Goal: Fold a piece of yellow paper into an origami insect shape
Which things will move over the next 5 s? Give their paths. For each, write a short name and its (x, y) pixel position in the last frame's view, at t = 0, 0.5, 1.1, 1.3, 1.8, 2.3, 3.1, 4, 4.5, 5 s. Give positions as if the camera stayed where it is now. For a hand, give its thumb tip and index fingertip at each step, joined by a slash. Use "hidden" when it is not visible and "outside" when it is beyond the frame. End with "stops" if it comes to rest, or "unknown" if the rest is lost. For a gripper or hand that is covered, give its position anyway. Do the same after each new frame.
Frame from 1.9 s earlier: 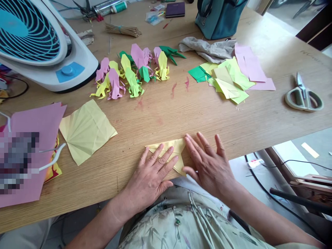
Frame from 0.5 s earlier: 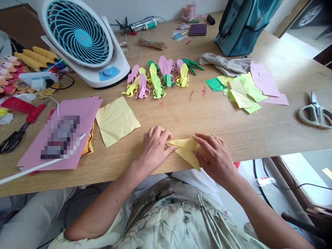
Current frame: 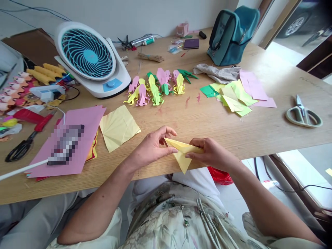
folded yellow origami paper: (183, 152) (181, 162) (174, 156) (168, 148) (168, 155) (168, 153) (166, 145) (169, 158) (170, 154) (174, 154)
left hand: (177, 149)/(174, 141) (181, 146)/(175, 153) (173, 135)/(163, 145) (161, 126)/(152, 135) (168, 132)/(158, 140) (167, 131)/(157, 140) (174, 149)/(171, 148) (166, 147)/(159, 150) (180, 154)/(178, 150) (172, 141)/(162, 144)
right hand: (186, 155)/(192, 156) (173, 158)/(190, 157) (180, 164)/(183, 170) (184, 165)/(181, 169) (169, 156)/(180, 162) (178, 157)/(179, 168) (175, 156)/(173, 165) (182, 160)/(187, 170) (175, 153)/(186, 158) (180, 153)/(188, 158)

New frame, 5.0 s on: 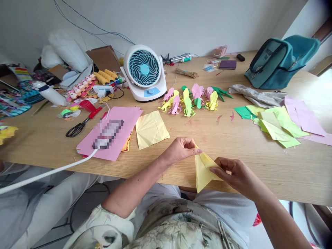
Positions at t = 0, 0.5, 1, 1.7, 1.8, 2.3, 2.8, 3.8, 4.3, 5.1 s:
folded yellow origami paper: (204, 168) (210, 150) (209, 144) (211, 140) (210, 141) (208, 146) (206, 153) (206, 159) stops
left hand: (207, 154)/(193, 154) (200, 137)/(192, 140) (194, 131)/(189, 139) (192, 132)/(193, 130) (193, 134)/(193, 130) (198, 143)/(198, 136) (204, 149)/(207, 144) (203, 151)/(207, 151) (206, 150)/(209, 151) (205, 150)/(202, 151)
right hand: (209, 168)/(216, 176) (214, 146)/(218, 151) (218, 134)/(216, 136) (223, 130)/(219, 130) (223, 130)/(218, 131) (217, 135)/(212, 137) (212, 140)/(208, 140) (214, 167)/(212, 157) (219, 159)/(212, 156) (216, 154)/(219, 161)

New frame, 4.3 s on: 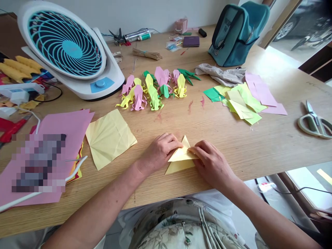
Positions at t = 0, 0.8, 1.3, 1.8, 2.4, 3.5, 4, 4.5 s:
folded yellow origami paper: (182, 157) (183, 157) (187, 154) (189, 152) (191, 146) (182, 154) (184, 158) (182, 171)
left hand: (180, 149)/(184, 148) (181, 148)/(177, 150) (184, 150)/(183, 150) (179, 159)/(185, 152) (192, 160)/(194, 147) (190, 167)/(191, 148) (190, 172)/(187, 150) (186, 191)/(178, 157)
right hand: (196, 155)/(188, 153) (192, 150)/(196, 157) (193, 149)/(196, 134) (197, 157)/(192, 154) (200, 170)/(191, 161) (191, 163)/(187, 144) (194, 165)/(193, 145) (195, 192)/(197, 163)

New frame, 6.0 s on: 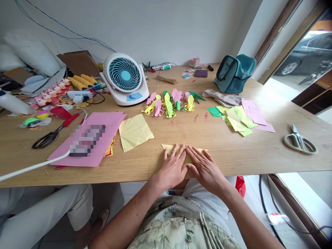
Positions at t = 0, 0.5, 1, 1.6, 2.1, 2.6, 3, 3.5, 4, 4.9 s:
folded yellow origami paper: (186, 156) (185, 156) (184, 152) (185, 150) (186, 148) (187, 149) (189, 149) (188, 148) stops
left hand: (187, 165)/(188, 150) (186, 160)/(185, 145) (186, 160)/(178, 143) (186, 156)/(178, 140) (188, 155)/(178, 139) (183, 153)/(183, 143) (186, 150)/(186, 146) (185, 147)/(186, 145) (182, 145)/(185, 146) (182, 146)/(188, 144)
right hand: (188, 165)/(185, 149) (187, 160)/(185, 146) (191, 157)/(193, 145) (189, 153)/(195, 142) (195, 152)/(199, 141) (197, 143)/(201, 143) (198, 138)/(199, 139) (199, 136)/(200, 136) (198, 139)/(200, 138) (201, 133)/(201, 132)

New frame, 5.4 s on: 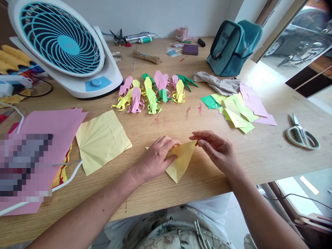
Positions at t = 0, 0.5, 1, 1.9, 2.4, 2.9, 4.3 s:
folded yellow origami paper: (179, 159) (176, 162) (175, 166) (178, 159) stops
left hand: (176, 154)/(181, 147) (174, 154)/(177, 149) (173, 155)/(176, 151) (171, 155)/(176, 156) (173, 164)/(176, 155) (173, 169)/(180, 154) (185, 178)/(187, 154)
right hand: (200, 141)/(194, 135) (189, 155)/(186, 145) (180, 170)/(174, 153) (193, 151)/(192, 140) (189, 153)/(194, 135) (188, 152)/(193, 132) (197, 144)/(194, 145)

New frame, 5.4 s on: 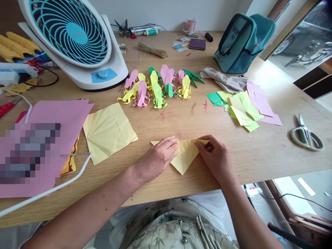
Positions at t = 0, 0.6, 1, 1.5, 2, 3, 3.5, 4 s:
left hand: (176, 153)/(182, 145) (176, 150)/(179, 148) (174, 147)/(179, 147) stops
right hand: (197, 144)/(198, 143) (199, 145)/(197, 142) (200, 144)/(198, 139) (200, 144)/(197, 139) (194, 157)/(186, 154) (200, 153)/(189, 151) (197, 159)/(186, 154) (200, 161)/(188, 156)

